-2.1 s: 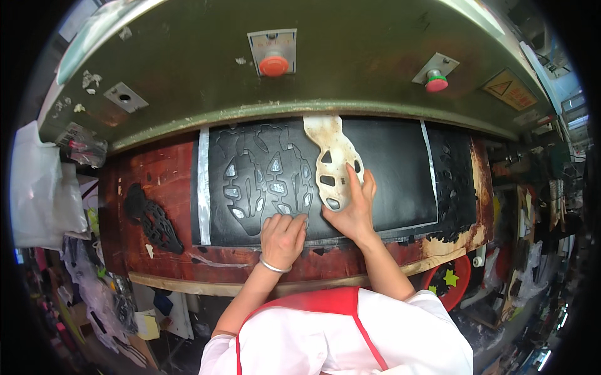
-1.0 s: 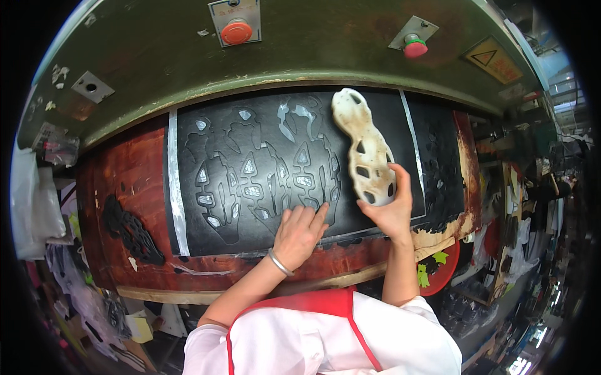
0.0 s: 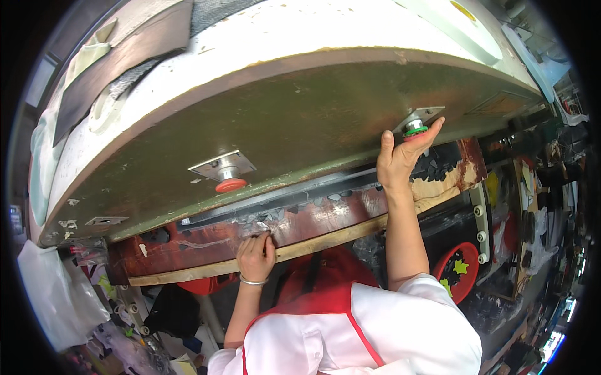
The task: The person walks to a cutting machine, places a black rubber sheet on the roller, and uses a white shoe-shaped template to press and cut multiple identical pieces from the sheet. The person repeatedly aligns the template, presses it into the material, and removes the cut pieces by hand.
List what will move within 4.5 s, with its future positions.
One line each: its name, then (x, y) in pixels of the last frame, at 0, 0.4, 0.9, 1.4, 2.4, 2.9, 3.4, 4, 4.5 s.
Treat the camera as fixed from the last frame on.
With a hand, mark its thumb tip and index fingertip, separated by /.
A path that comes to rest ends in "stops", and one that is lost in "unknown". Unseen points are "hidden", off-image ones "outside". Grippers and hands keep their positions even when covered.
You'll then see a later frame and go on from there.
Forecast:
white shoe-shaped cutting template: (357, 168) (351, 158) (361, 181) (381, 232) (454, 221) (458, 231) (443, 228) (403, 202) hidden
black rubber sheet: (291, 197) (291, 197) (291, 197) (311, 239) (312, 221) (304, 222) stops
red wooden sliding press table: (305, 225) (308, 212) (319, 273) (339, 301) (339, 301) (339, 301) (339, 301) (333, 299) (312, 258)
black cut rubber piece: hidden hidden hidden hidden (423, 248) (444, 247) (381, 257) (396, 261) (396, 261)
left hand: (267, 239)/(266, 235) (268, 239)/(266, 240) (298, 290)/(296, 289) (361, 300)/(362, 291) (363, 268)/(350, 280) (410, 226)/(410, 218) (353, 216)/(358, 215) (317, 303)/(318, 298) (298, 273)/(299, 269)
right hand: (381, 130)/(437, 120) (355, 224)/(358, 213) (358, 226)/(380, 188) (382, 277)/(405, 229) (462, 257)/(456, 228) (477, 252)/(453, 236) (439, 277)/(447, 247) (398, 239)/(426, 216) (365, 149)/(422, 131)

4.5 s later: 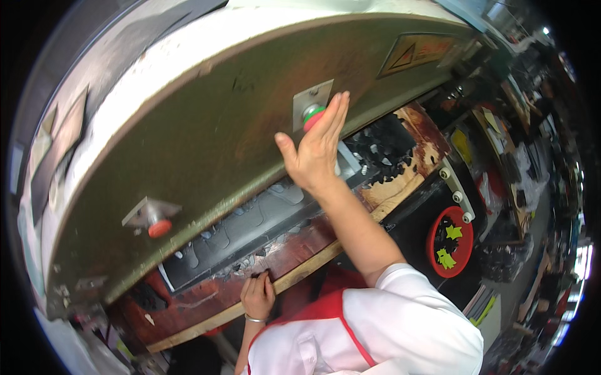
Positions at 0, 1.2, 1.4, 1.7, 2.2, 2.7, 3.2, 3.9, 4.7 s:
white shoe-shaped cutting template: hidden (319, 167) (326, 177) (354, 200) (450, 198) (436, 214) stops
black rubber sheet: (246, 223) (246, 223) (247, 236) (272, 241) (285, 249) (288, 245) (278, 234) (285, 243) (286, 246)
red wooden sliding press table: (282, 258) (295, 236) (290, 306) stops
bunch of black cut rubber pieces: hidden hidden hidden hidden hidden (374, 233) (201, 203) (250, 243) (251, 280)
left hand: (267, 278)/(266, 273) (275, 277)/(269, 272) (315, 274)/(308, 256) (335, 293)/(333, 284) (352, 304)/(344, 307) (383, 267)/(383, 260) (94, 212)/(115, 184) (187, 243)/(204, 231) (193, 280)/(212, 270)
right hand: (280, 140)/(339, 100) (315, 212)/(328, 178) (330, 219)/(337, 178) (361, 243)/(371, 202) (440, 227)/(456, 196) (401, 248)/(412, 234) (380, 255)/(381, 261) (358, 280)/(344, 278) (329, 292)/(314, 290)

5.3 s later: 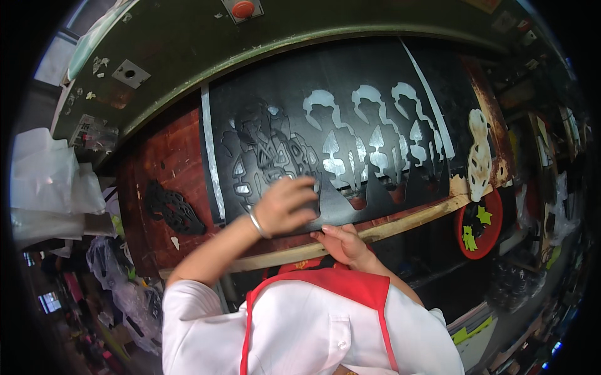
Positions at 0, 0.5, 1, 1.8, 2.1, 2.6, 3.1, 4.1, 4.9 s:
bunch of black cut rubber pieces: (272, 150) (162, 65) (249, 165) (201, 134) (240, 162) (249, 170) (242, 168) (146, 202) (171, 210)
black cut rubber piece: (242, 173) (242, 173) hidden hidden hidden hidden hidden (289, 177) (286, 186)
left hand: (305, 200)/(307, 185) (80, 68)/(95, 57) (283, 231)/(283, 217) (144, 112)/(158, 107) (242, 178)/(248, 166) (269, 185)/(275, 180) (235, 194)/(242, 180) (159, 216)/(156, 206) (281, 191)/(279, 176)
right hand: (326, 225)/(317, 209) (337, 209)/(322, 205) (304, 235)/(296, 221) (311, 216)/(310, 213) (276, 201)/(274, 190) (290, 206)/(289, 201) (300, 196)/(289, 196) (304, 184)/(306, 184) (299, 192)/(309, 202)

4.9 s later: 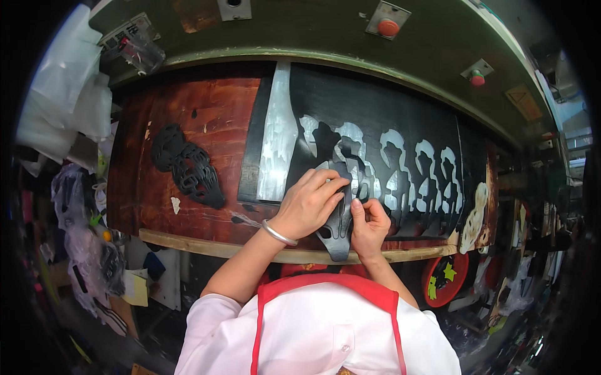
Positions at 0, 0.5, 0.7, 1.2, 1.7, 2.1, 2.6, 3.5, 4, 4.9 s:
black cut rubber piece: (336, 192) (344, 203) (358, 198) (341, 185) (342, 181) (331, 190) (320, 193) (316, 206) (312, 195) (304, 179)
left hand: (337, 196)/(342, 182) (330, 192)/(334, 183) (325, 229)/(342, 206) (302, 188)/(312, 206) (325, 194)/(332, 207) (275, 172)/(292, 177) (289, 181)/(297, 182) (298, 197)/(299, 189) (296, 209)/(298, 205) (314, 228)/(305, 221)
right hand: (352, 203)/(355, 215) (397, 233)/(397, 238) (402, 218)/(398, 222) (334, 219)/(340, 216) (334, 208)/(338, 214) (359, 192)/(351, 213) (327, 199)/(321, 182) (323, 234)/(323, 229) (321, 234)/(317, 230) (318, 196)/(321, 186)

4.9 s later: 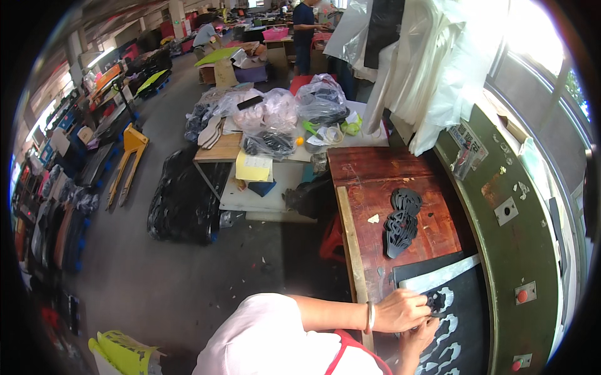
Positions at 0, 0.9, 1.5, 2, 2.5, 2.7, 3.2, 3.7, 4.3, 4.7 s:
white shoe-shaped cutting template: outside outside outside outside outside hidden hidden hidden (448, 311) (451, 298)
black rubber sheet: (451, 328) (451, 328) (439, 349) (433, 358) (421, 341) (431, 343) (438, 332) (439, 333) (442, 341) (450, 339)
black cut rubber piece: (435, 303) (427, 198) hidden hidden hidden hidden hidden hidden hidden hidden
left hand: (421, 319)/(423, 312) (409, 204)/(423, 201) (377, 302)/(388, 292) (396, 282)/(404, 273) (416, 273)/(414, 264) (426, 283)/(429, 272) (424, 286)/(428, 274) (426, 289)/(431, 277) (417, 292)/(427, 283) (424, 292)/(433, 280)
right hand: (412, 319)/(420, 318) outside outside outside outside outside outside outside (425, 327)/(448, 325) (426, 305)/(456, 305)

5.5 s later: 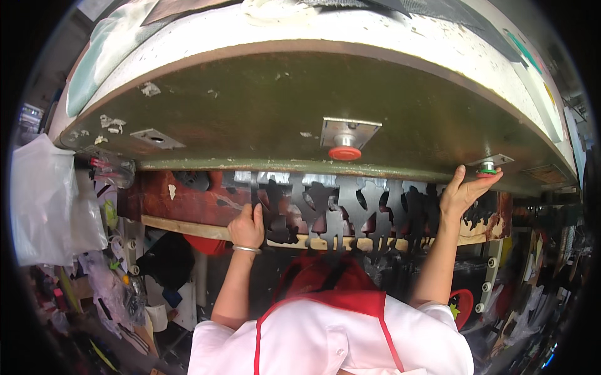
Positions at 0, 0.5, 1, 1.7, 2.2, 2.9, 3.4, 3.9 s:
white shoe-shaped cutting template: (296, 183) (297, 168) (294, 193) (350, 232) (336, 212) (339, 181) (339, 181) (331, 213)
black rubber sheet: (349, 202) (358, 203) (354, 236) (348, 250) (354, 244) (346, 207) (357, 207) (362, 232)
red wooden sliding press table: (324, 225) (322, 228) (309, 306) (309, 306) (309, 306) (324, 234) (327, 237) (322, 289)
left hand: (259, 205)/(252, 214) (255, 224)/(252, 231) (246, 248)/(240, 237) (262, 275)/(257, 265) (256, 261)/(252, 248) (254, 212)/(250, 221) (249, 230)/(248, 237) (259, 280)/(249, 278)
right hand: (459, 167)/(497, 174) (457, 229)/(455, 231) (286, 242)/(304, 202) (333, 286)/(362, 259) (331, 257)/(361, 227) (459, 173)/(497, 180) (455, 233)/(449, 241) (323, 257)/(343, 218)

